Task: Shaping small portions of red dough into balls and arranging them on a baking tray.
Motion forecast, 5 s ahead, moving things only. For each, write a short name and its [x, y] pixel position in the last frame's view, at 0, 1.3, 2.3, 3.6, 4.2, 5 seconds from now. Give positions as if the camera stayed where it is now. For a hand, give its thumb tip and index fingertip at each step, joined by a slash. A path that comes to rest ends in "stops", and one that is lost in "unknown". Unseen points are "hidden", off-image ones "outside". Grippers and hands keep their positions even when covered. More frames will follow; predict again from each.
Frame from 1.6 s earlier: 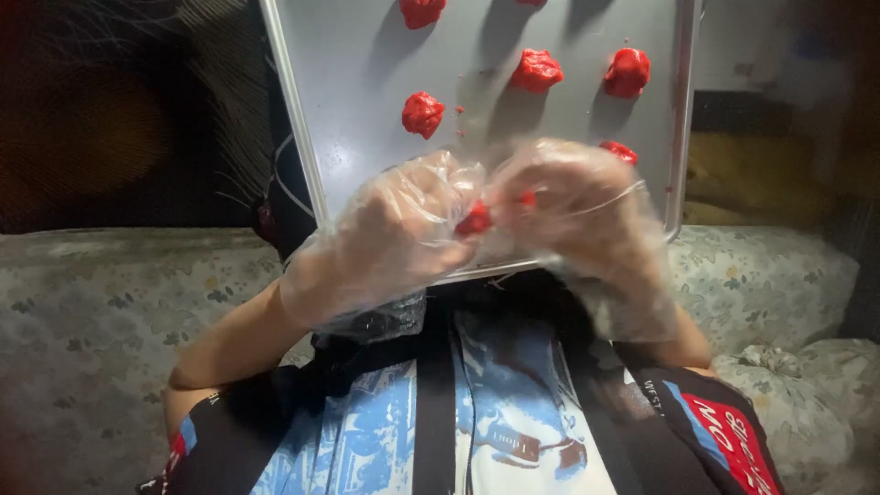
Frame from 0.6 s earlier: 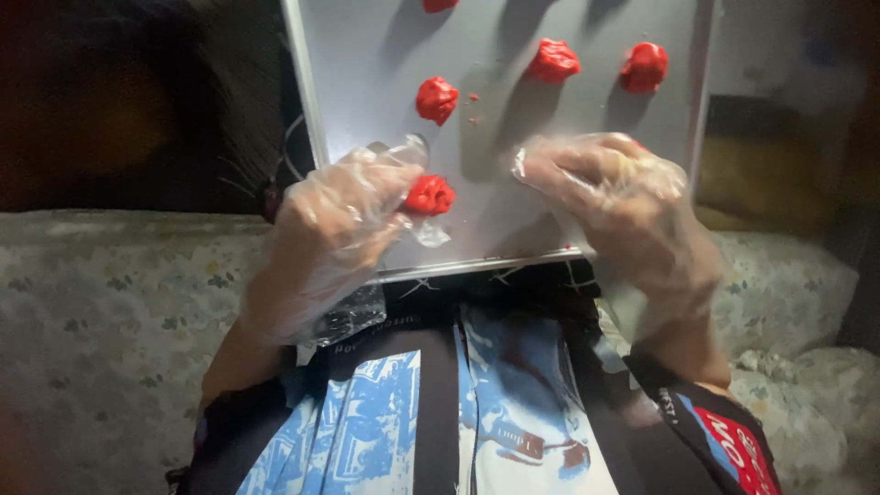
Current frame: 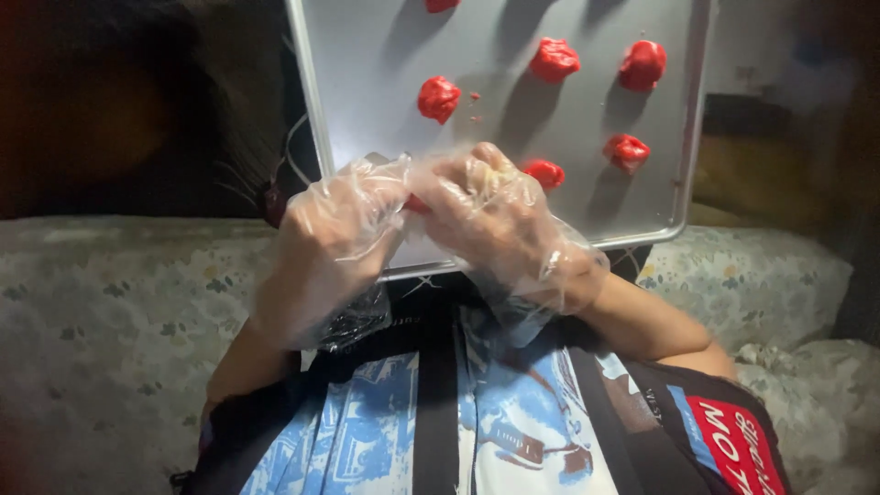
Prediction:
red dough ball: [418, 202] [410, 193] [420, 202] [437, 184] stops
left hand: [401, 209]/[407, 177] [400, 203]/[391, 198] [384, 182]/[387, 193] [380, 215]/[364, 202] [454, 212]/[403, 199] [477, 303]/[470, 289]
right hand: [408, 188]/[416, 179] [432, 171]/[394, 173] [404, 185]/[397, 188] [441, 185]/[427, 164] [449, 246]/[445, 220] [503, 283]/[511, 277]

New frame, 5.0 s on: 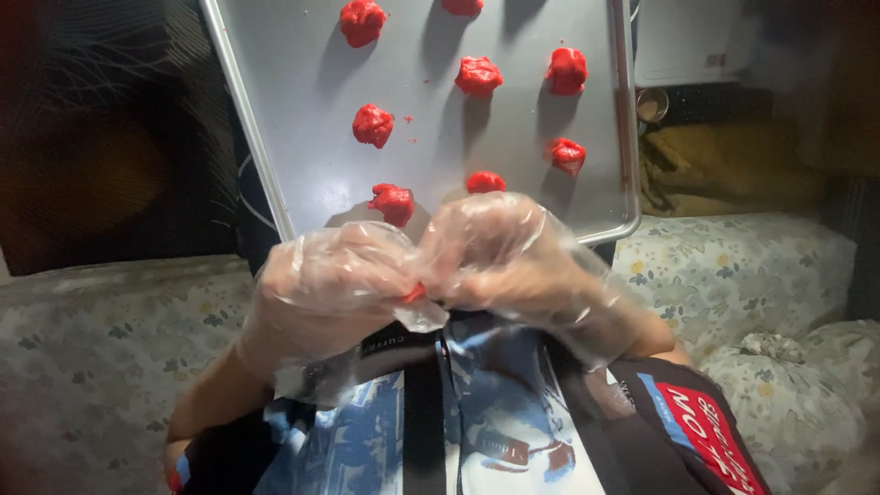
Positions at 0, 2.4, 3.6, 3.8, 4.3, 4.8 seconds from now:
left hand: [423, 311]/[412, 298] [404, 220]/[393, 218] [332, 182]/[304, 166] [335, 100]/[308, 108] outside outside
right hand: [431, 289]/[440, 282] [427, 278]/[417, 256] [557, 162]/[559, 139] [563, 136]/[560, 139] [543, 156]/[550, 143] [572, 152]/[566, 131]

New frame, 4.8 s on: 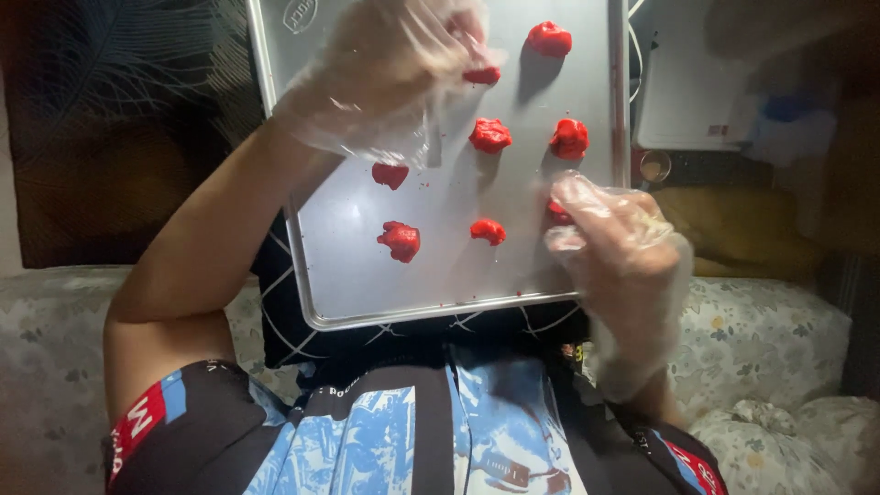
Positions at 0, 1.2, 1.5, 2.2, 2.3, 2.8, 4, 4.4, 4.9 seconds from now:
red dough ball: [394, 81] [394, 81] [394, 81] [394, 81] [394, 81] [394, 81] [391, 81] [383, 66] [373, 62]
red dough ball: [549, 40] [549, 40] [541, 35] [533, 48] [534, 44] [540, 47] [533, 40] [537, 55] [537, 55]
left hand: [482, 59]/[473, 62] [343, 75]/[337, 60] [326, 104]/[315, 77] [333, 105]/[328, 83] [334, 106]/[329, 85] [335, 104]/[329, 87] [394, 89]/[372, 81] [383, 80]/[385, 68] [382, 77]/[361, 55]
right hand: [568, 212]/[563, 194] [613, 6]/[584, 14] [586, 49]/[549, 3] [559, 66]/[518, 46] [652, 128]/[570, 20] [633, 34]/[582, 26] [478, 38]/[481, 58] [619, 149]/[562, 8] [629, 95]/[558, 44]

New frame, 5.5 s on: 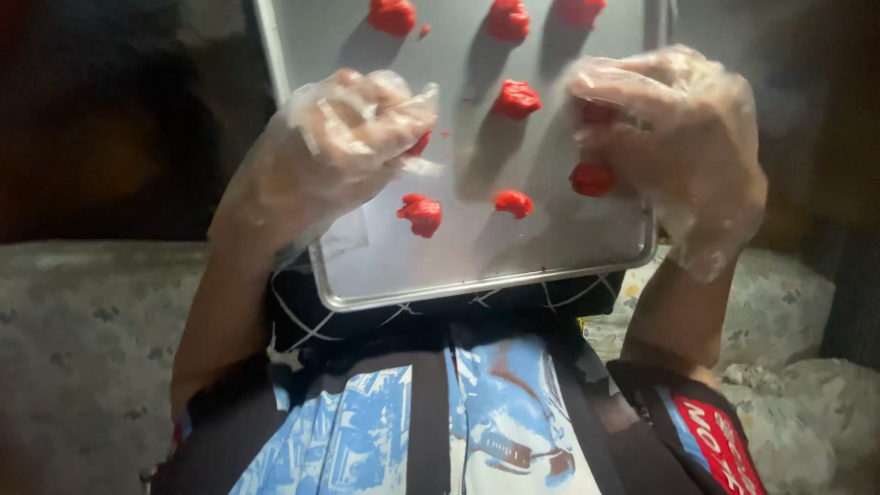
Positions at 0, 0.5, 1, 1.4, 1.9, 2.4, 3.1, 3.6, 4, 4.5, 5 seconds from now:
left hand: [409, 141]/[431, 103] [393, 124]/[415, 75] [344, 142]/[351, 126] [415, 209]/[444, 190] [401, 194]/[454, 170] [387, 213]/[400, 180] [390, 206]/[400, 206] [416, 191]/[390, 209] [420, 211]/[405, 187] [410, 197]/[456, 201] [375, 173]/[385, 138]
right hand: [577, 118]/[587, 85] [612, 100]/[608, 81] [648, 153]/[673, 136] [596, 171]/[583, 170] [550, 196]/[494, 199] [485, 213]/[478, 197] [449, 250]/[420, 202] [419, 229]/[430, 209] [524, 221]/[512, 227] [517, 215]/[520, 216] [544, 184]/[551, 184]

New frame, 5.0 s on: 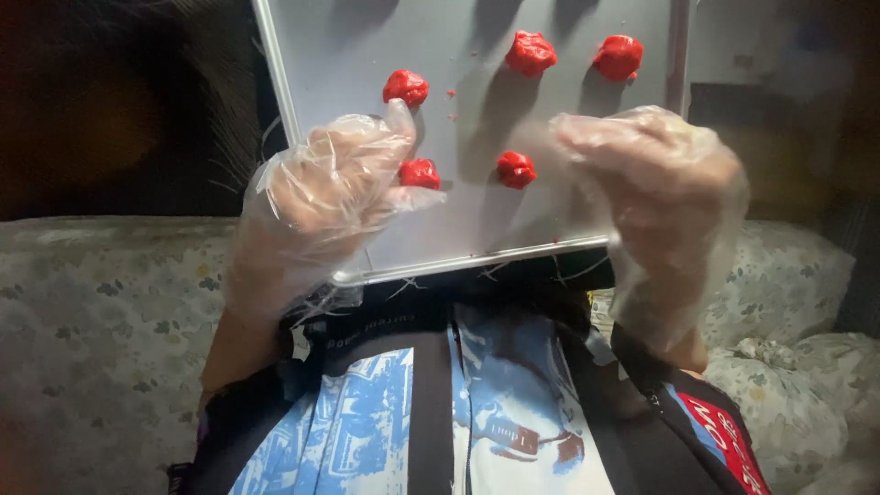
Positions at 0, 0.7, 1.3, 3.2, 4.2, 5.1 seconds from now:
red dough ball: [419, 176] [378, 179] [402, 195] [423, 191] stops
left hand: [371, 137]/[382, 97] [326, 166]/[342, 127] [378, 189]/[377, 192] [400, 197]/[423, 180] [390, 181]/[406, 175] [386, 178]/[411, 186]
right hand: [558, 148]/[566, 149] [463, 187]/[375, 183] [434, 191]/[399, 180] outside [520, 129]/[506, 134] [549, 65]/[542, 61]

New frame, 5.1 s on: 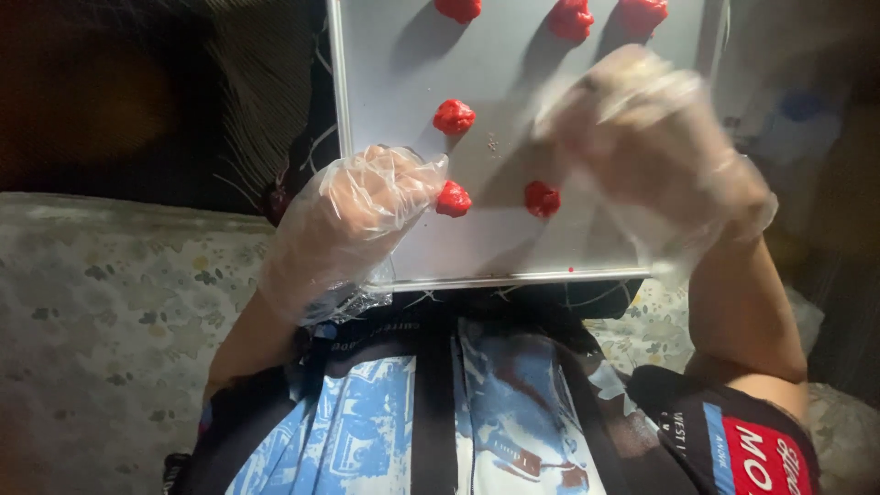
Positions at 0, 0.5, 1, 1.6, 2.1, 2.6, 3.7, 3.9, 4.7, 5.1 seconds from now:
left hand: [430, 180]/[453, 190] [421, 172]/[433, 180] [417, 174]/[440, 173] [419, 176]/[429, 189] [429, 187]/[452, 190] [427, 185]/[450, 190] [418, 170]/[419, 181] [428, 178]/[450, 186] [408, 158]/[435, 150] [405, 151]/[441, 144]
right hand: [586, 96]/[580, 92] [506, 129]/[492, 134] [577, 97]/[558, 89] [551, 162]/[527, 134] [602, 109]/[584, 90] [564, 88]/[561, 81] [564, 110]/[575, 55] [548, 107]/[548, 86] [726, 98]/[700, 85] [701, 77]/[703, 77]

